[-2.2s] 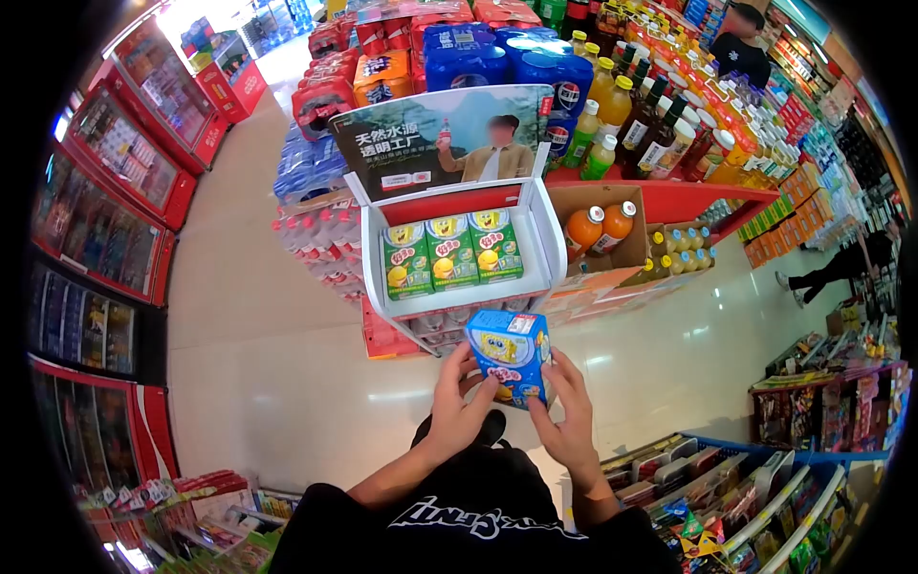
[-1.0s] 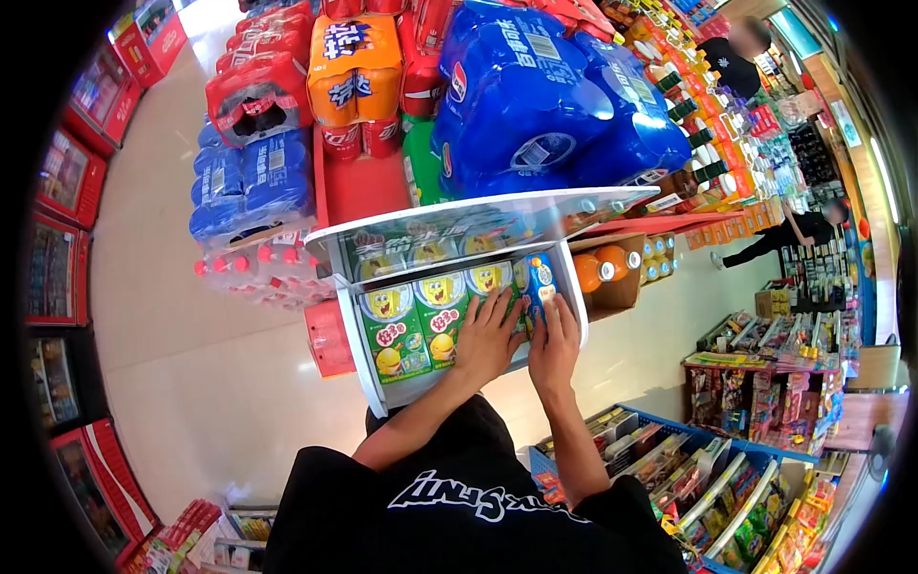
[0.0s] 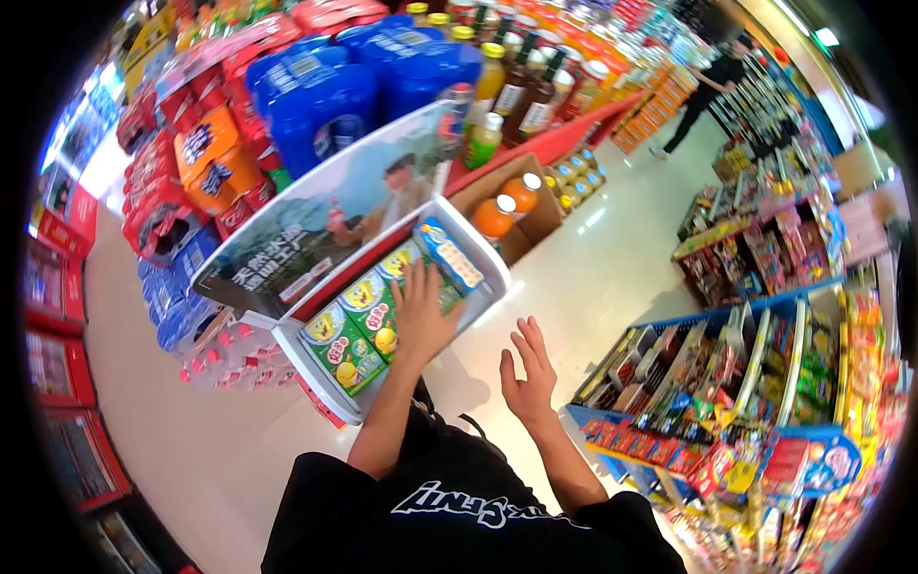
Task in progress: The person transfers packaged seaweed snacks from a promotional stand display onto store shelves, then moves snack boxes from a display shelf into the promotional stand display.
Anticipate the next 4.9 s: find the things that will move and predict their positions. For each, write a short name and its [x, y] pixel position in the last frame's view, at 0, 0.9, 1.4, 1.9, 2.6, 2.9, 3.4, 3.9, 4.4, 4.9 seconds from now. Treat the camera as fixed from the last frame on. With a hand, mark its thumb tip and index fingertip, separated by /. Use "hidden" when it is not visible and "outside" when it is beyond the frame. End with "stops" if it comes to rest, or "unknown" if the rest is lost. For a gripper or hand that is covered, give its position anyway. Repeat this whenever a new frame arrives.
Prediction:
green SpongeBob snack box: hidden hidden [790, 489] [790, 489] [791, 488] [791, 491] [780, 536] [700, 555] [586, 527] [477, 421]
right hand: [507, 352]/[512, 335] outside outside [709, 567]/[718, 568] [788, 506]/[803, 495] [784, 509]/[796, 498] [771, 543]/[784, 536] outside/[724, 559] [610, 553]/[627, 531] [518, 435]/[513, 410]

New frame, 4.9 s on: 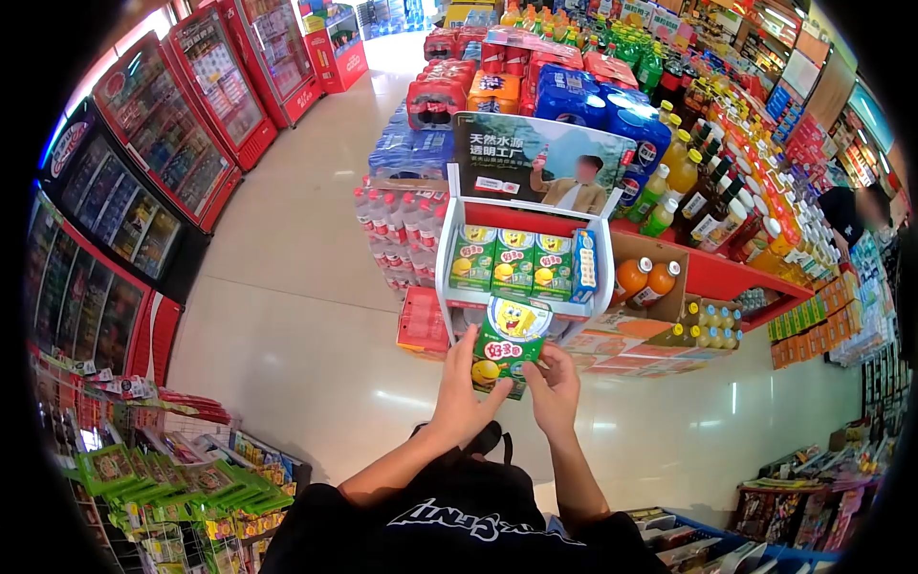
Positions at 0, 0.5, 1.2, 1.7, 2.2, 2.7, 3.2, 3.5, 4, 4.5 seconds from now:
green SpongeBob snack box: [509, 346] [491, 268] [476, 256] stops
left hand: [507, 386]/[469, 327] [500, 304]/[475, 253] [495, 302]/[479, 259] [492, 312]/[484, 263] [481, 441]/[507, 393] outside outside outside unknown
right hand: [526, 367]/[541, 346] [498, 286]/[513, 264] [484, 261]/[497, 246] [500, 271]/[515, 262] [516, 423]/[538, 417] outside outside outside unknown

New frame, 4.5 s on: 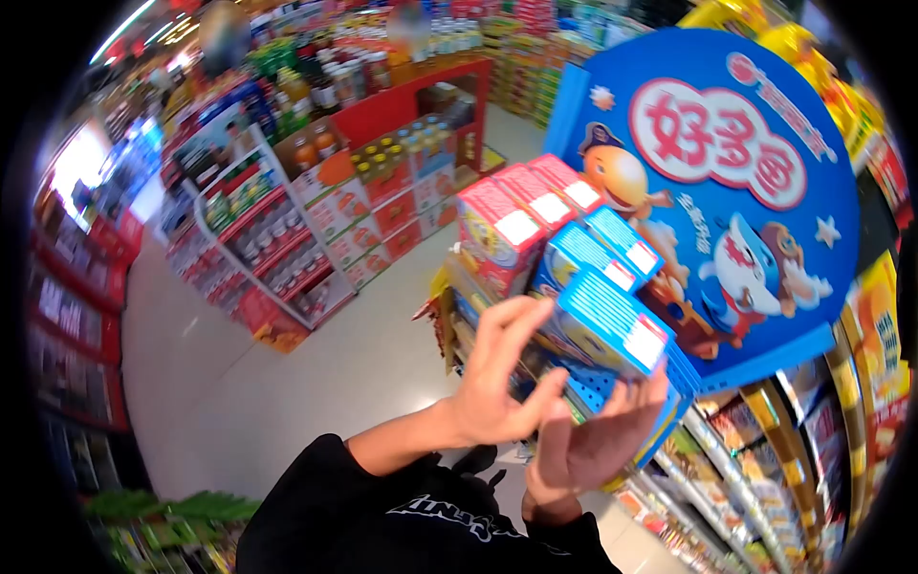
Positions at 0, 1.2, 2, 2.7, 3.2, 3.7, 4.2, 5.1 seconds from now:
blue SpongeBob snack box: [602, 330] [220, 292] [239, 201] stops
left hand: [557, 378]/[543, 302] [208, 307]/[199, 301] [233, 213]/[222, 212] [220, 198]/[214, 195] [225, 208]/[223, 200] [220, 213]/[222, 200] [227, 212]/[223, 201] [344, 307]/[355, 285]
right hand: [557, 401]/[657, 353] [224, 308]/[226, 284] [243, 202]/[245, 196] [238, 195]/[242, 193] [236, 192]/[243, 188] [239, 191]/[249, 185] [267, 230]/[285, 222] [357, 377]/[381, 382]

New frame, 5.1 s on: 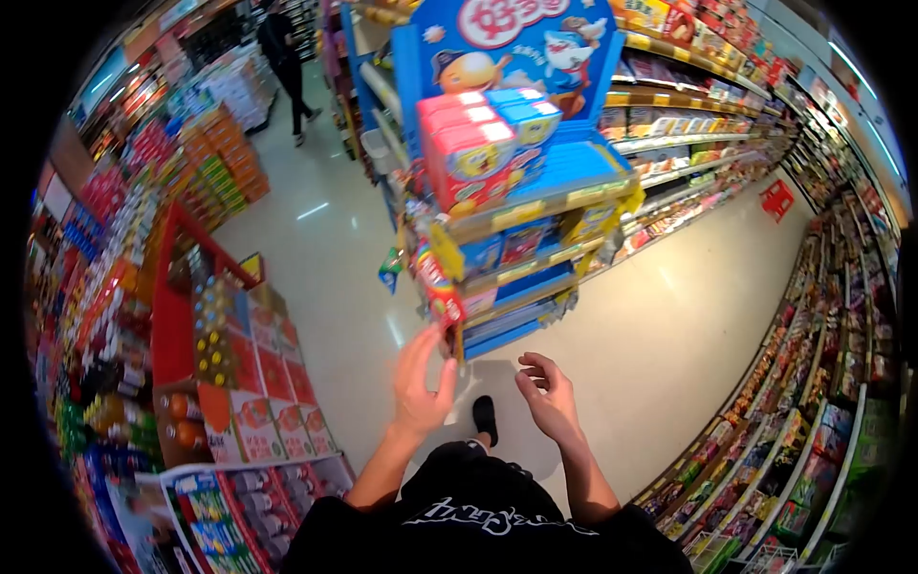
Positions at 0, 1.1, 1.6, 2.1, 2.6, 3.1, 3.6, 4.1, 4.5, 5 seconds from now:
blue SpongeBob snack box: [532, 129] [565, 127] [631, 139] [578, 321] [428, 566] [345, 571] [233, 521] [197, 504] stops
left hand: [451, 364]/[437, 335] [585, 184]/[550, 146] [625, 188]/[627, 146] [586, 357]/[581, 384] [455, 573]/outside outside [241, 525]/[228, 554] [213, 510]/[195, 528] [214, 519]/[196, 530] [221, 523]/[199, 523]
right hand: [518, 376]/[524, 355] [585, 153]/[589, 121] [648, 174]/[649, 136] [631, 327]/[620, 263] [463, 549]/[396, 533] [384, 559]/[324, 565] [256, 515]/[216, 510] [214, 502]/[182, 494] [212, 507]/[185, 501] [211, 506]/[187, 503]

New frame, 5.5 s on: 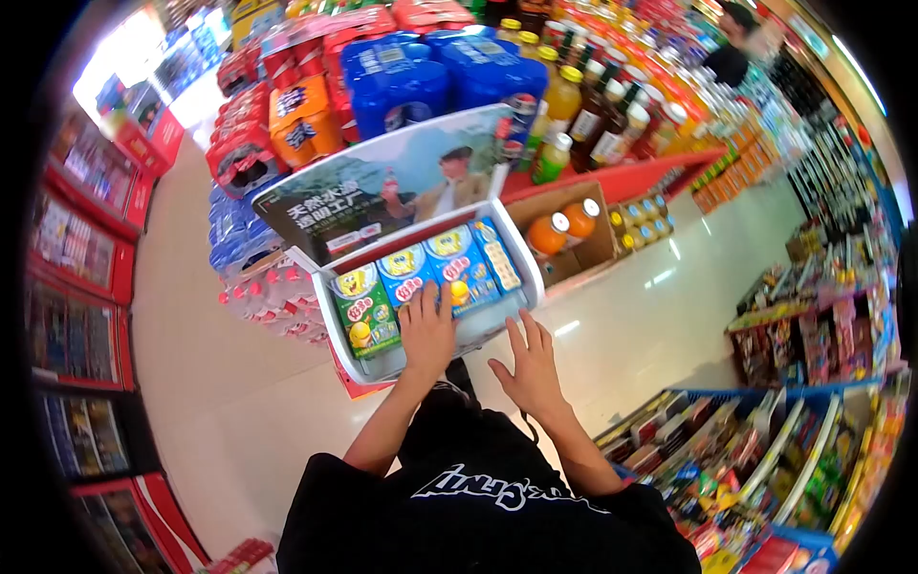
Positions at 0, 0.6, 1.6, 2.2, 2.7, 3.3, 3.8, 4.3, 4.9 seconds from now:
blue SpongeBob snack box: outside outside outside outside outside outside outside outside [509, 431]
left hand: [456, 322]/[445, 285] [569, 479]/[584, 454] outside outside outside outside outside outside [499, 480]/[468, 475]
right hand: [494, 363]/[510, 319] [566, 530]/[602, 518] outside outside outside unknown

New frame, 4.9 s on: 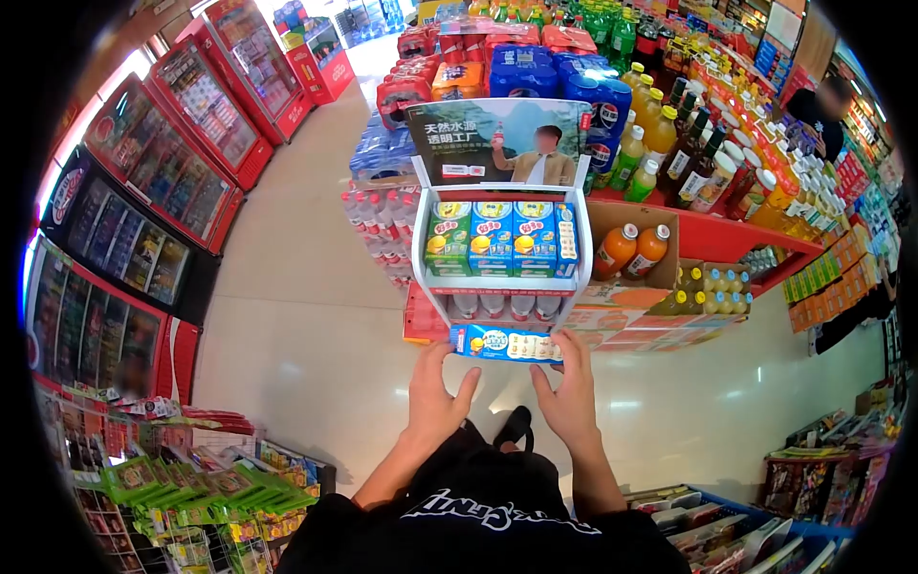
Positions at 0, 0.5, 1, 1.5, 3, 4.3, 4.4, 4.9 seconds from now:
blue SpongeBob snack box: [506, 344] [482, 289] [464, 275] [463, 275] hidden hidden hidden hidden
left hand: [474, 374]/[451, 345] [442, 293]/[435, 288] [426, 278]/[419, 278] [429, 276]/[413, 283] outside unknown
right hand: [534, 369]/[554, 335] [503, 302]/[513, 277] [480, 278]/[484, 257] [480, 281]/[484, 263] outside unknown

